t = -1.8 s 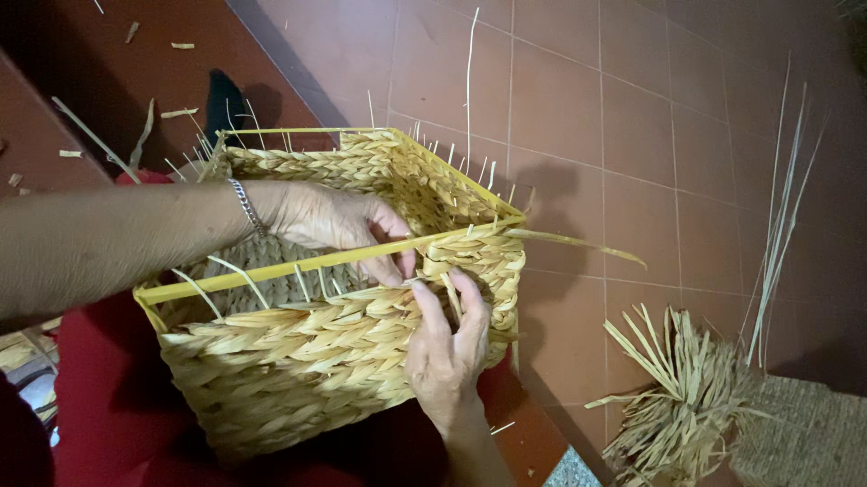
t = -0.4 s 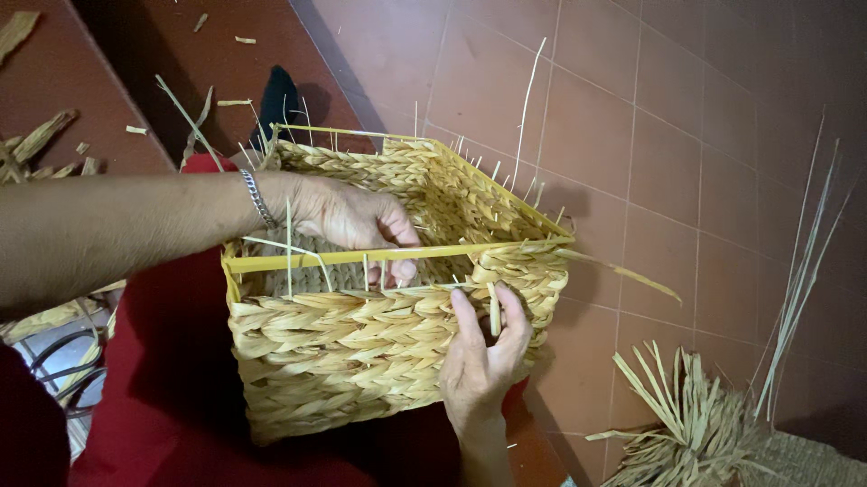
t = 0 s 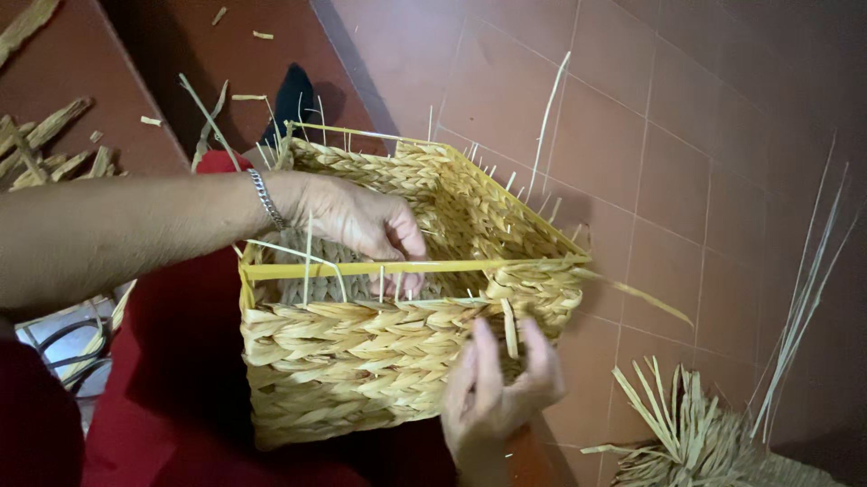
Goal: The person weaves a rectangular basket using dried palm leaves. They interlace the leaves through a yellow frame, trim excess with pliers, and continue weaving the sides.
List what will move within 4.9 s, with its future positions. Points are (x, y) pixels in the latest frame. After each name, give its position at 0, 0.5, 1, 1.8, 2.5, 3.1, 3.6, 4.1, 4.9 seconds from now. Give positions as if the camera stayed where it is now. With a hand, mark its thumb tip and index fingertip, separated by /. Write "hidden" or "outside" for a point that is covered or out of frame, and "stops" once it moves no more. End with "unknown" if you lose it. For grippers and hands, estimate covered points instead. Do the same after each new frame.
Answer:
woven basket with yellow frame: (400, 281) (405, 286) (359, 286) (337, 267) (338, 269) (352, 278) (361, 280) stops
dried palm leaf strip: (509, 327) (509, 327) (493, 326) (471, 332) (489, 313) (485, 350) (493, 329) (561, 337) (510, 338)
left hand: (405, 280)/(412, 293) (415, 297)/(417, 309) (442, 260)/(466, 251) (409, 263)/(405, 268) (418, 229)/(412, 238) (421, 261)/(428, 267) (429, 275)/(439, 266) (429, 271)/(433, 270) (428, 265)/(432, 267)
right hand: (469, 343)/(479, 323) (421, 349)/(413, 328) (491, 344)/(517, 326) (495, 381)/(506, 373) (515, 343)/(512, 347) (497, 420)/(500, 399) (505, 365)/(512, 363) (585, 357)/(602, 348) (541, 381)/(550, 372)

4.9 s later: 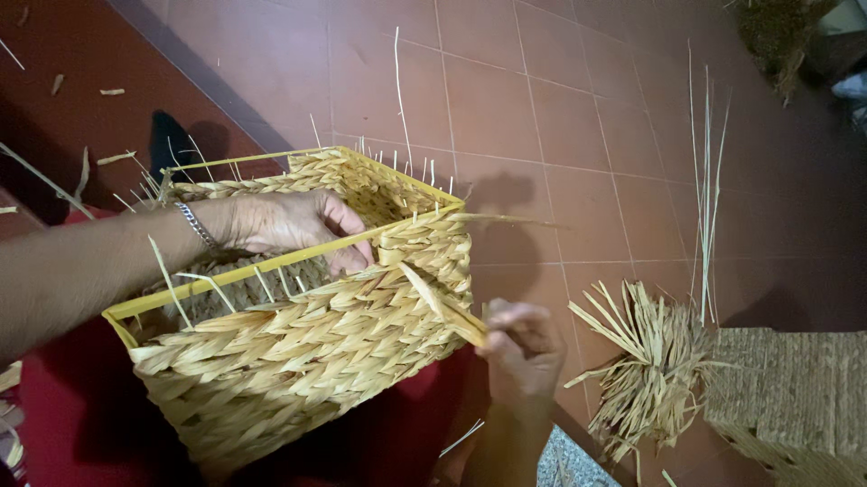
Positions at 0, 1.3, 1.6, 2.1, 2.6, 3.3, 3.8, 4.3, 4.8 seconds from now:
dried palm leaf strip: (450, 308) (397, 263) (381, 249) (389, 263) (378, 264) (392, 259) (397, 256) (382, 291) (366, 335)
left hand: (360, 267)/(367, 269) (377, 243)/(375, 244) (371, 240)/(386, 235) (373, 257)/(382, 265) (356, 279)/(370, 273) (379, 263)/(382, 267) (373, 264)/(389, 263) (366, 257)/(380, 261) (356, 278)/(368, 273)
right hand: (493, 338)/(497, 326) (416, 243)/(426, 235) (389, 330)/(387, 326) (412, 307)/(396, 280) (406, 309)/(391, 275) (403, 302)/(392, 277) (398, 293)/(407, 276) (389, 328)/(397, 333) (367, 399)/(375, 396)

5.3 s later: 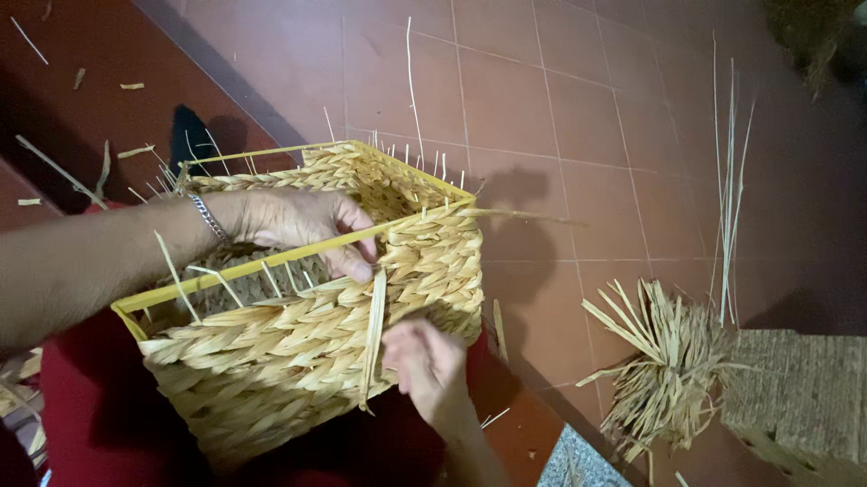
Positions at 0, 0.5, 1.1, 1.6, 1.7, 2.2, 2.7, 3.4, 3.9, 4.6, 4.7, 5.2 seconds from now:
dried palm leaf strip: (373, 335) (354, 350) (349, 354) (389, 356) (383, 318) (334, 239) (361, 197) (379, 223) (371, 235) (373, 244) stops
left hand: (365, 274)/(367, 271) (364, 289)/(363, 281) (369, 286)/(367, 281) (364, 289)/(376, 272) (360, 297)/(379, 275) (381, 252)/(394, 261) (367, 172)/(368, 190) (357, 195)/(351, 188) (369, 249)/(375, 250) (375, 274)/(378, 277) (373, 273)/(378, 273) (366, 277)/(377, 278)
right hand: (396, 341)/(382, 348) (356, 341)/(357, 358) (343, 361)/(340, 371) (399, 359)/(399, 361) (403, 348)/(408, 352) (467, 253)/(455, 254) (406, 297)/(392, 273) (401, 306)/(384, 282) (404, 313)/(383, 283) (400, 311)/(385, 286) stops

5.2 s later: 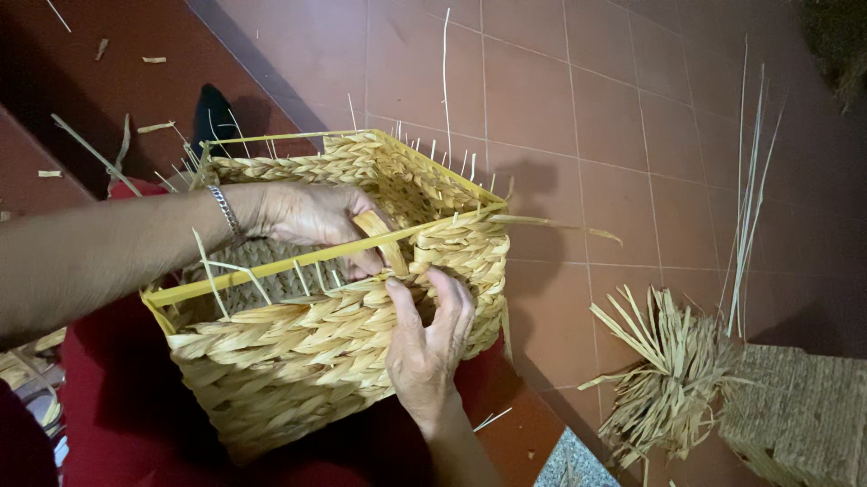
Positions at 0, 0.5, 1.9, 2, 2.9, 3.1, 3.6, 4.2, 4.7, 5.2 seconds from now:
dried palm leaf strip: (383, 237) (385, 242) (397, 242) (397, 242) (401, 246) (396, 248) (409, 261) (372, 355) (360, 339) (376, 347)
left hand: (378, 269)/(388, 270) (381, 272)/(388, 274) (394, 277)/(382, 272) (391, 275)/(389, 272) (397, 273)/(393, 279) (393, 274)/(389, 276) (396, 263)/(409, 262) (381, 263)/(400, 268) (387, 243)/(392, 268) (379, 283)/(370, 278)
right hand: (405, 307)/(396, 280) (407, 315)/(398, 278) (409, 296)/(414, 279) (402, 289)/(413, 276) (406, 284)/(411, 274) (407, 287)/(406, 292) (427, 301)/(428, 305) (369, 433)/(370, 429) (380, 345)/(368, 355) (378, 345)/(383, 352)

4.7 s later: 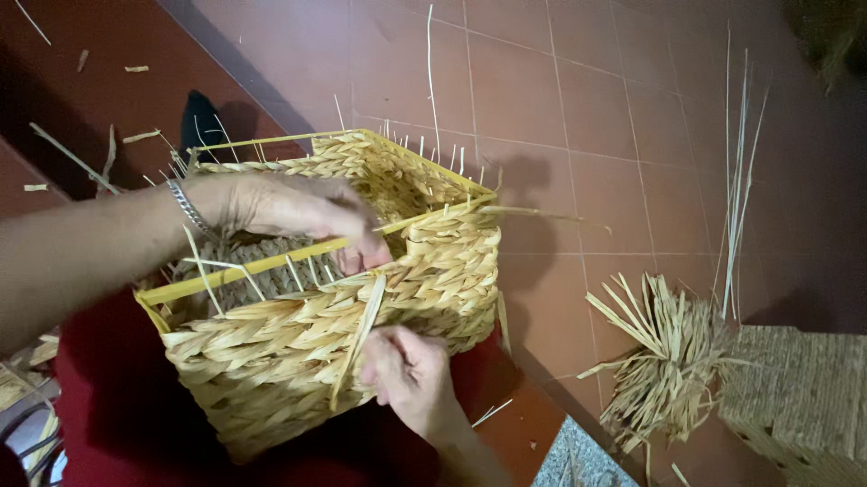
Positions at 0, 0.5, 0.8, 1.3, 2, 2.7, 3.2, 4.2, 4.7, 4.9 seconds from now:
dried palm leaf strip: (358, 338) (374, 346) (388, 342) (369, 343) (375, 352) (346, 202) (367, 232) (374, 244) stops
left hand: (379, 241)/(386, 267) (374, 282)/(364, 277) (370, 270)/(382, 224) (335, 383)/(358, 350) (341, 375)/(376, 335) (308, 192)/(344, 179) (364, 228)/(370, 246) (331, 233)/(362, 211) (370, 244)/(369, 245) (369, 244)/(377, 236)
right hand: (378, 343)/(367, 354) (376, 343)/(381, 350) (391, 340)/(390, 351) (408, 320)/(406, 305) (386, 265)/(392, 260) (371, 287)/(373, 253) (367, 293)/(384, 263) (377, 315)/(377, 287) (372, 324)/(373, 289) (371, 324)/(373, 289)

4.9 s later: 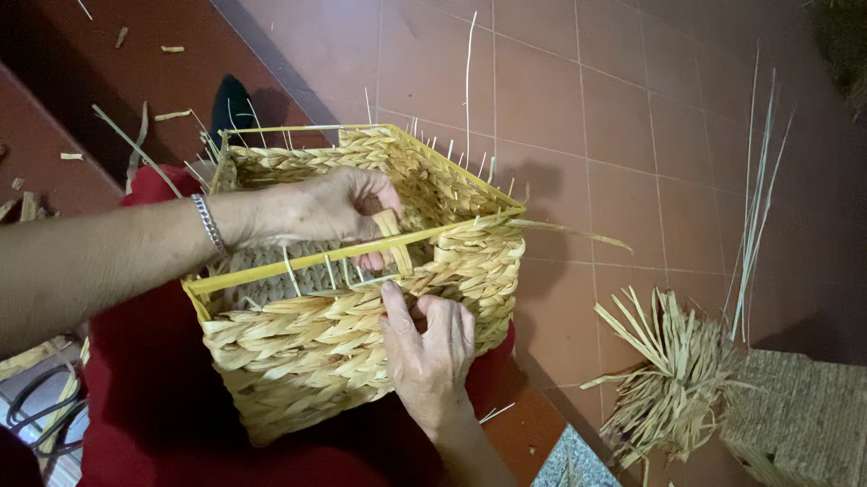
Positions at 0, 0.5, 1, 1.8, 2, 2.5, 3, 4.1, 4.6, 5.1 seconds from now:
dried palm leaf strip: (393, 239) (388, 252) (393, 253) (384, 317) (378, 330) (362, 317) (374, 232) (380, 248) (386, 240) (389, 258)
left hand: (386, 239)/(394, 231) (383, 277)/(388, 272) (384, 273)/(387, 274) (337, 268)/(356, 258) (323, 361)/(359, 337) (335, 355)/(352, 344) (352, 201)/(349, 215) (364, 230)/(378, 229) (363, 230)/(383, 231) (379, 263)/(392, 260)
right hand: (383, 318)/(388, 284) (381, 319)/(389, 282) (392, 302)/(400, 282) (390, 362)/(394, 362) (372, 390)/(376, 391) (407, 290)/(409, 263) (395, 291)/(388, 257) (372, 312)/(382, 279) stops

